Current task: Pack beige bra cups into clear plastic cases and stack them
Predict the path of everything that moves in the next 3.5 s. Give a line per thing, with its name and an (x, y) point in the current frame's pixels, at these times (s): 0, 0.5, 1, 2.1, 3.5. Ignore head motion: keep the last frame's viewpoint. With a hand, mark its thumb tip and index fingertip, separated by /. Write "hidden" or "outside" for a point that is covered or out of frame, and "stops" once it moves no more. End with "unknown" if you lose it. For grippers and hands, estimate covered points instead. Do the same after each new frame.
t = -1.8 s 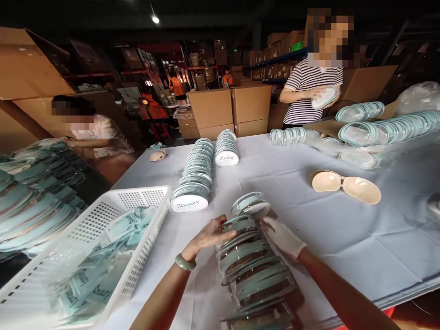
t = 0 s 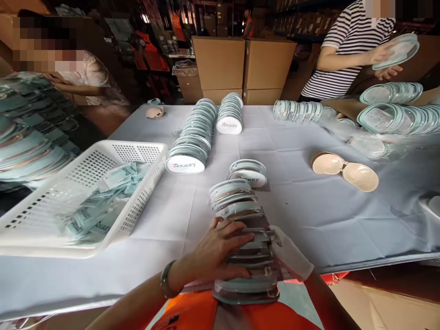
stack of clear plastic cases with mint rims: (242, 238) (240, 226) (240, 228) (242, 227) (241, 232)
left hand: (247, 268)/(253, 239) (247, 263)/(245, 215) (238, 253)/(234, 213) (238, 284)/(239, 250) (236, 283)/(228, 252)
right hand: (268, 242)/(262, 229) (239, 236)/(232, 222) (238, 236)/(229, 221) (267, 265)/(261, 263) (275, 266)/(281, 265)

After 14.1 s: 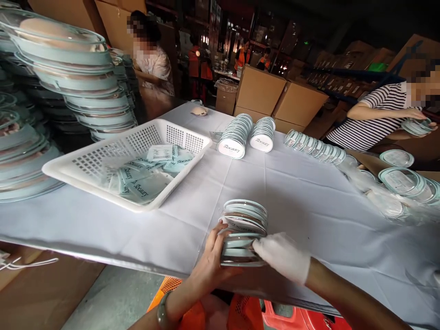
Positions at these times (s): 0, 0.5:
left hand: (238, 264)/(233, 232) (235, 251)/(230, 216)
right hand: (264, 248)/(260, 252) (251, 214)/(250, 198)

